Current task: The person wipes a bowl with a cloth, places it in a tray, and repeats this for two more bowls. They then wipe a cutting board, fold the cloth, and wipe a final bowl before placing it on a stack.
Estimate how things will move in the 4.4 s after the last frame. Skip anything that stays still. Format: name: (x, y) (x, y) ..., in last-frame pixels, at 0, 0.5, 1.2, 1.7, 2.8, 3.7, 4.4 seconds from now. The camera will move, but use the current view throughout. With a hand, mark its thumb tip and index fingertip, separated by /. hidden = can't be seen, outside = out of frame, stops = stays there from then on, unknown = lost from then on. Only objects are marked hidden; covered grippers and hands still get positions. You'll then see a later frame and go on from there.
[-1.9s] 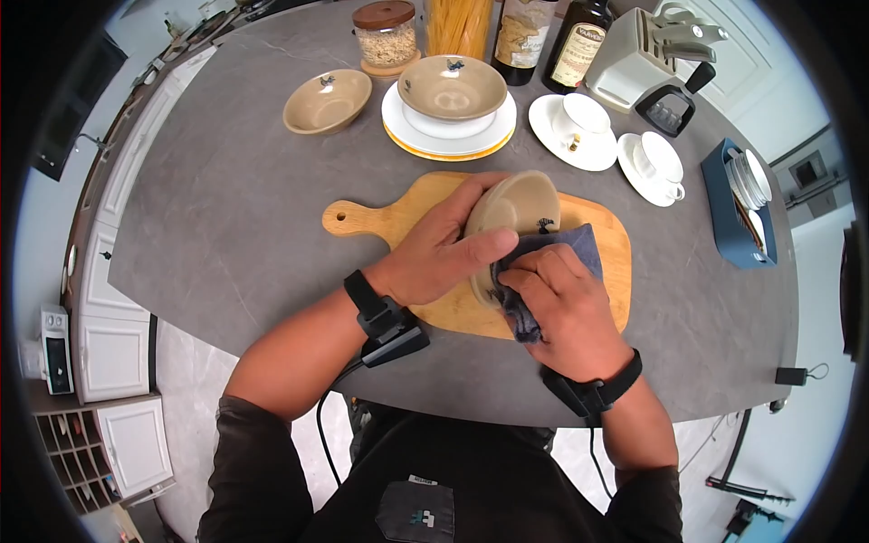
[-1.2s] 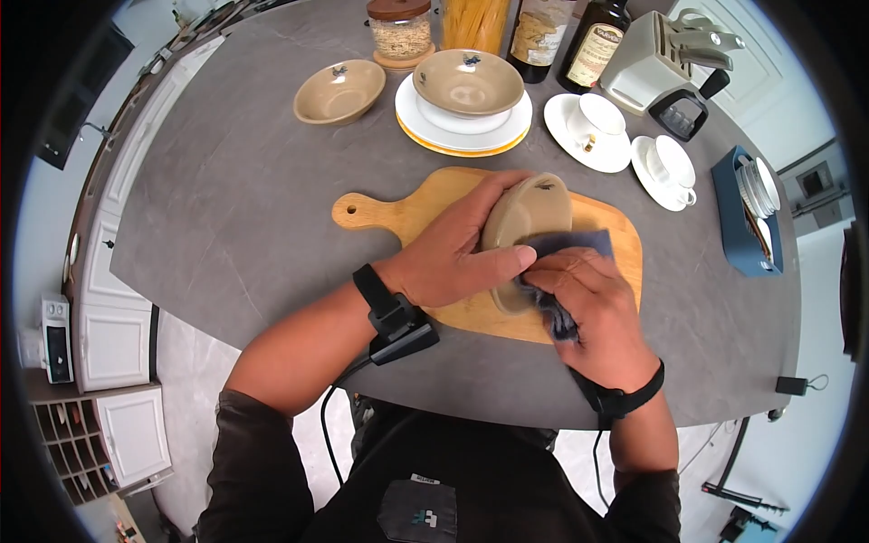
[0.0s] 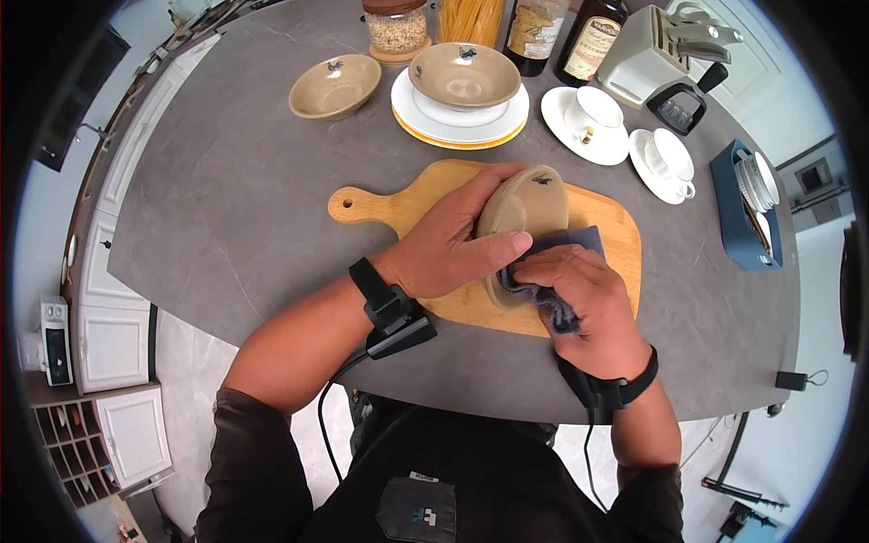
tan ceramic bowl: (524, 227) (524, 226) (521, 229) (525, 223) (522, 223) (517, 240) (523, 246)
blue-gray cloth: (549, 271) (551, 272) (557, 263) (566, 265) (581, 267) (532, 282) (543, 255)
right hand: (551, 321)/(526, 284) (555, 315)/(536, 287) (552, 302)/(535, 273) (562, 303)/(544, 271) (598, 244)/(601, 214) (560, 332)/(533, 288) (571, 288)/(553, 268)

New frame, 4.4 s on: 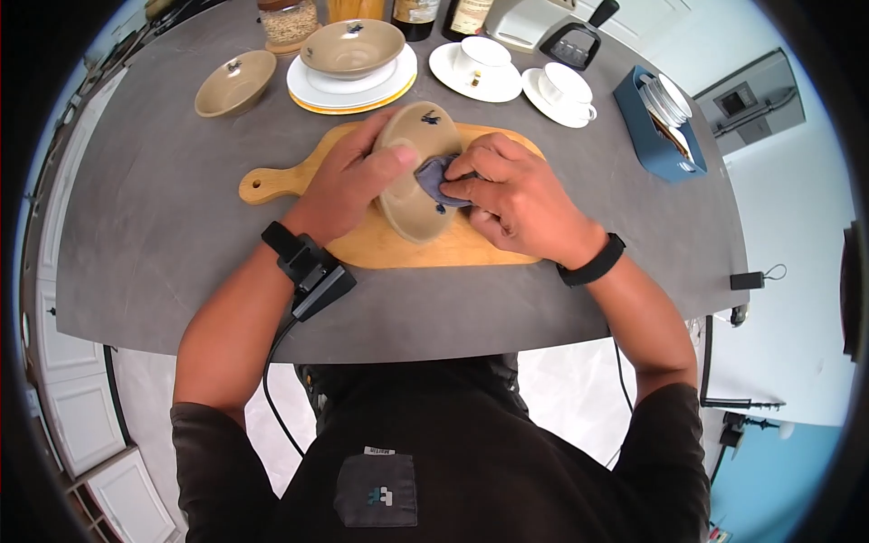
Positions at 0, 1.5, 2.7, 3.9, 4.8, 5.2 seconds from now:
blue-gray cloth: (443, 181) (431, 211) (436, 185) (440, 230) (443, 151) (443, 222)
left hand: (410, 148)/(422, 115) (415, 159)/(423, 113) (415, 161)/(424, 116) (427, 175)/(426, 118) (431, 166)/(432, 122) (425, 168)/(431, 117)
right hand: (479, 205)/(455, 190) (468, 235)/(440, 214) (466, 217)/(440, 187) (444, 271)/(434, 200) (466, 184)/(451, 167) (452, 230)/(433, 207)

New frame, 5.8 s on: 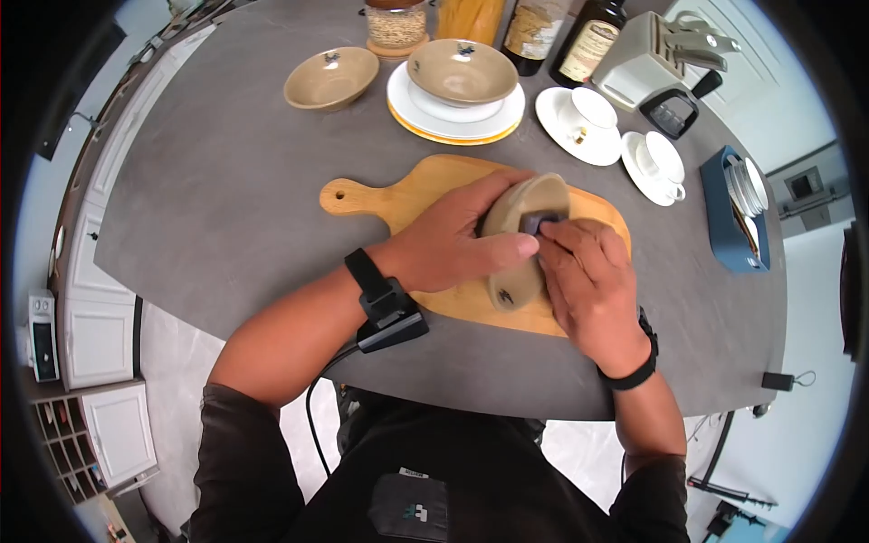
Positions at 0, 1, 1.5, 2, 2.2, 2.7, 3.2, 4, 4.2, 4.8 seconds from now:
blue-gray cloth: (540, 225) (546, 223) (528, 301) (554, 305) (544, 307) (529, 251) (563, 320) (533, 226) (536, 217) (585, 243)
left hand: (532, 248)/(539, 184) (533, 247)/(540, 186) (533, 244)/(538, 184) (541, 291)/(534, 170) (537, 282)/(530, 170) (530, 259)/(532, 163) (525, 240)/(532, 164) (531, 245)/(536, 164) (532, 244)/(538, 166) (537, 240)/(541, 168)
right hand: (547, 270)/(541, 246) (562, 260)/(551, 238) (523, 320)/(522, 288) (521, 311)/(533, 286) (523, 313)/(529, 284) (549, 281)/(528, 256) (563, 286)/(551, 264) (559, 268)/(542, 236) (561, 262)/(543, 233) (562, 255)/(550, 225)

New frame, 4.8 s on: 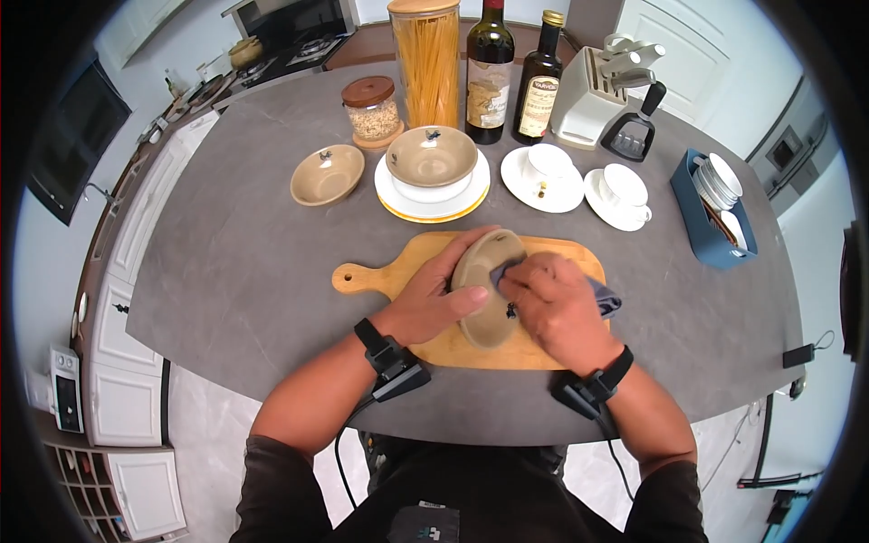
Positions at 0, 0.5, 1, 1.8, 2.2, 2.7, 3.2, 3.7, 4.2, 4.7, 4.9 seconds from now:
blue-gray cloth: (543, 285) (544, 304) (550, 298) (541, 295) (522, 285) (515, 288) (505, 313) (500, 323) (501, 312) (499, 315) (492, 324)
left hand: (489, 292)/(497, 232) (505, 324)/(483, 221) (493, 290)/(489, 228) (482, 284)/(489, 231) (481, 285)/(484, 228) stops
right hand: (527, 299)/(510, 276) (519, 315)/(508, 295) (524, 317)/(507, 294) (512, 316)/(496, 296) (525, 302)/(508, 281) (522, 312)/(503, 288) (524, 330)/(500, 307) (519, 345)/(491, 326) (518, 336)/(493, 318) (513, 328)/(489, 305) (503, 342)/(475, 317)

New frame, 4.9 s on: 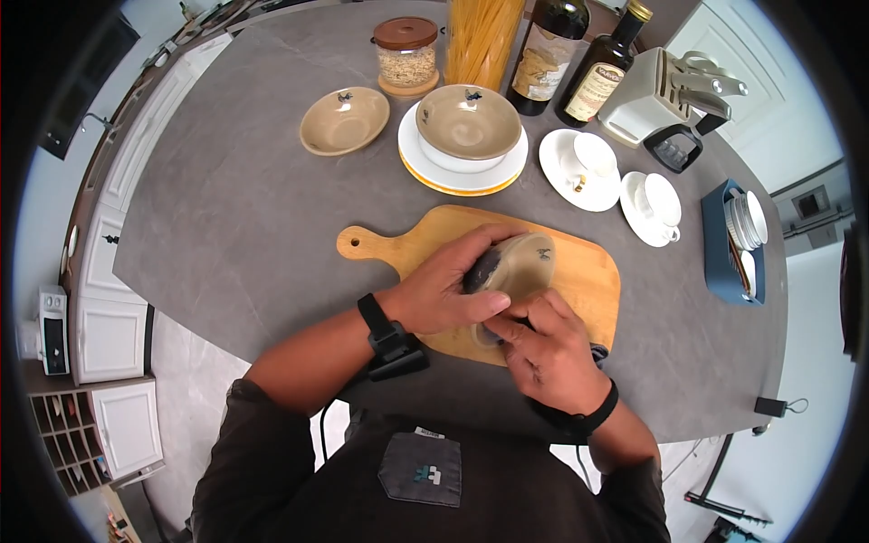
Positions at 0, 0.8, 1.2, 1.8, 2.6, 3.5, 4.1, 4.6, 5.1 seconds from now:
blue-gray cloth: (508, 330) (506, 327) (521, 310) (521, 315) (509, 325) (531, 297) (521, 334) (564, 300) (533, 352)
left hand: (509, 305)/(519, 229) (506, 308)/(519, 230) (512, 325)/(516, 217) (509, 314)/(509, 213) (499, 367)/(526, 221) (503, 350)/(522, 219) (504, 352)/(521, 222) unknown
right hand: (514, 348)/(492, 322) (520, 350)/(501, 328) (533, 327)/(517, 300) (536, 332)/(514, 309) (524, 339)/(504, 318) (542, 320)/(528, 291) (534, 339)/(514, 321) (573, 309)/(562, 289) (531, 350)/(513, 332)

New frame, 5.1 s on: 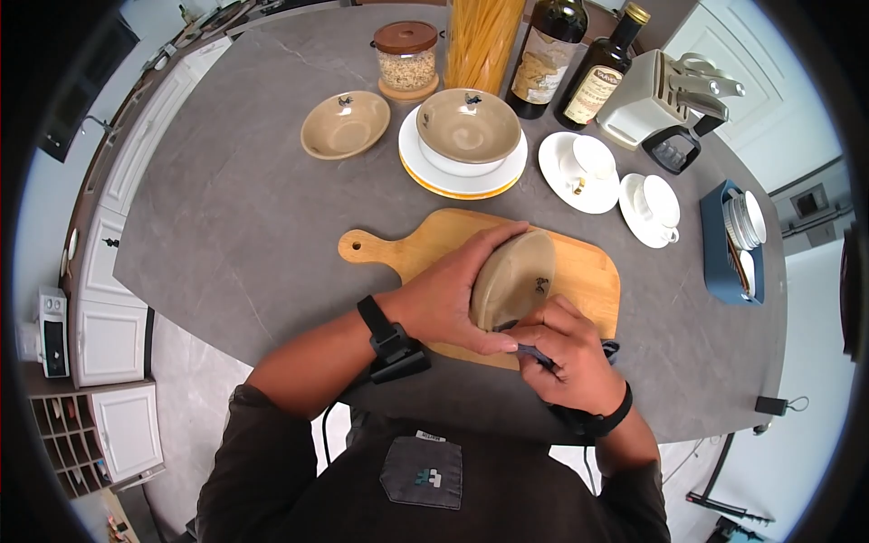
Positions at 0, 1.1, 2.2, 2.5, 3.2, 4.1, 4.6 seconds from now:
blue-gray cloth: (535, 354) (528, 332) (532, 339) (532, 328) (533, 302) (525, 303) (526, 303)
left hand: (505, 350)/(521, 223) (510, 351)/(520, 224) (510, 332)/(520, 226) (511, 331)/(520, 226) (513, 331)/(520, 228) (512, 330)/(519, 227) (506, 357)/(519, 218)
right hand: (533, 353)/(515, 335) (538, 337)/(522, 319) (530, 344)/(516, 323) unknown

